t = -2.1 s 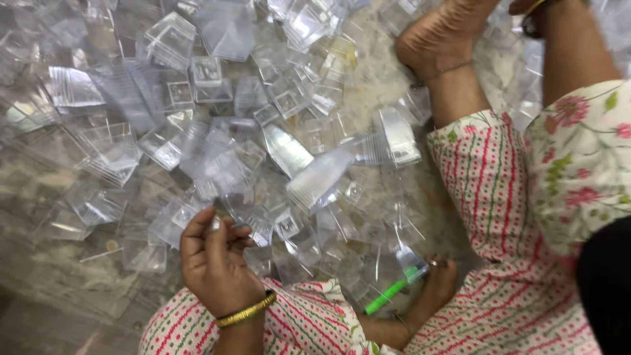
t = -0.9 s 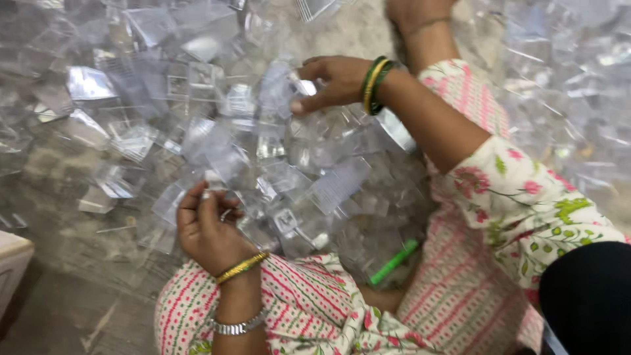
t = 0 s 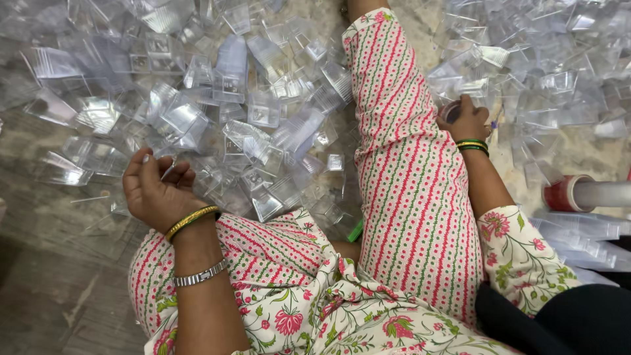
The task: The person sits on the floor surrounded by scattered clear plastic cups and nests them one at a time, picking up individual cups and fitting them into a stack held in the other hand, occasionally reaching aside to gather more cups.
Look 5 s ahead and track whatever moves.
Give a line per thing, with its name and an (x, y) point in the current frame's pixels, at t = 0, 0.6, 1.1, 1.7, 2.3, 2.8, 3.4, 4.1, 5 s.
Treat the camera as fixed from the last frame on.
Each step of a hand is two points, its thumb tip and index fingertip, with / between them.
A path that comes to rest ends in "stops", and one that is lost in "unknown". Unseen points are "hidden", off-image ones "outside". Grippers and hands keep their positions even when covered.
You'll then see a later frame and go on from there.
stack of clear plastic cups: (298, 128) (298, 128) (298, 128) (303, 171) (303, 188) (304, 185) (301, 189) (298, 190) (293, 193)
brown tape roll: (455, 113) (448, 78) stops
left hand: (147, 159)/(145, 151) (158, 150)/(157, 145) (208, 171)/(205, 158) (312, 208)/(277, 162) (318, 215)/(290, 176) (317, 214)/(293, 181) (311, 209)/(298, 175) (310, 206)/(297, 170) (313, 204)/(292, 176)
right hand: (433, 120)/(462, 91) (370, 87)/(387, 47) (311, 114)/(310, 87) (339, 147)/(304, 160) (317, 192)/(311, 168) (325, 183)/(321, 166) (325, 182)/(316, 172) (329, 177)/(315, 172) (328, 187)/(312, 186)

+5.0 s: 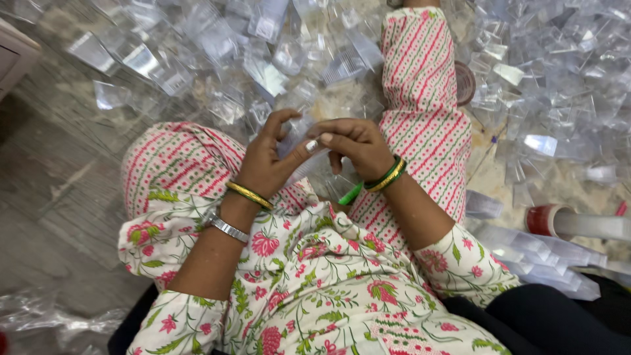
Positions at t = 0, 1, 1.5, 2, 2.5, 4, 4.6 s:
stack of clear plastic cups: (294, 138) (273, 141) (288, 152) (308, 148) (309, 151) (244, 124) (248, 125)
clear plastic cup: hidden hidden (330, 114) (326, 135) (322, 137) hidden hidden
left hand: (310, 147)/(298, 118) (259, 109)/(260, 105) (291, 133)/(287, 110) (312, 151)/(313, 113) (312, 148)/(314, 117) (212, 100)/(215, 82) (215, 99)/(217, 86)
right hand: (328, 136)/(314, 134) (309, 125)/(308, 99) (340, 111)/(338, 105) (328, 122)/(329, 125) (328, 127)/(323, 125) (314, 106)/(314, 100) (320, 92)/(318, 87)

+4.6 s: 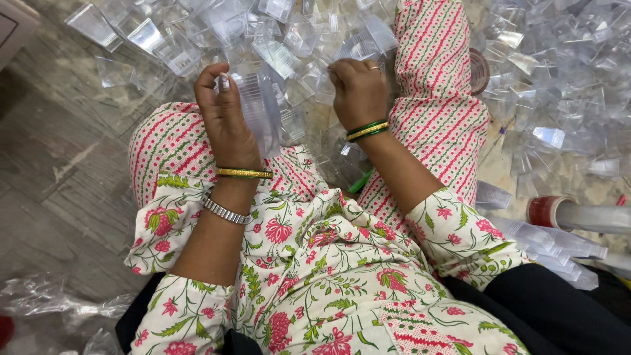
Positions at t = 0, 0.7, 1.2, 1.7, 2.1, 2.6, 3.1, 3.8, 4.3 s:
stack of clear plastic cups: (257, 110) (261, 110) (293, 124) (309, 133) (300, 133) (306, 125) (380, 138) hidden hidden
clear plastic cup: hidden hidden (327, 78) (317, 106) hidden hidden hidden hidden hidden
left hand: (226, 82)/(227, 68) (239, 81)/(236, 68) (292, 97)/(283, 73) (305, 111)/(311, 79) (281, 98)/(304, 80) (301, 108)/(302, 76) (199, 85)/(248, 64) (213, 88)/(248, 74) (225, 90)/(248, 78)
right hand: (331, 78)/(329, 73) (300, 107)/(299, 102) (345, 72)/(338, 61) (327, 115)/(319, 109) (348, 90)/(340, 81) (332, 122)/(331, 83) (415, 95)/(366, 75) (457, 235)/(459, 207) (458, 221)/(463, 217)

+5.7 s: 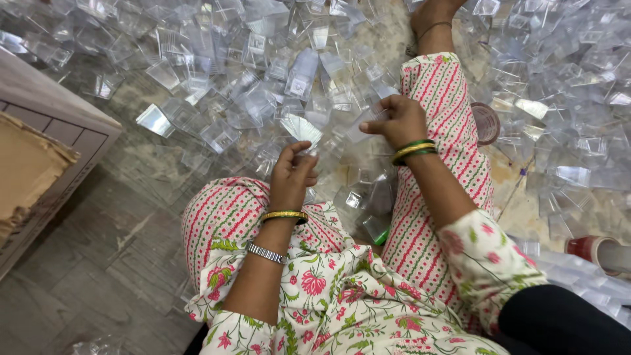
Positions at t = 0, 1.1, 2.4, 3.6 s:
clear plastic cup: (363, 124) (331, 172) (312, 184) (316, 182)
clear plastic cup: hidden hidden (403, 126) (322, 160)
left hand: (317, 157)/(311, 142) (338, 187)/(333, 157) (311, 161)/(303, 151) (323, 168)/(314, 146)
right hand: (363, 130)/(376, 114) (354, 168)/(347, 161) (415, 128)/(410, 120) (341, 150)/(331, 152)

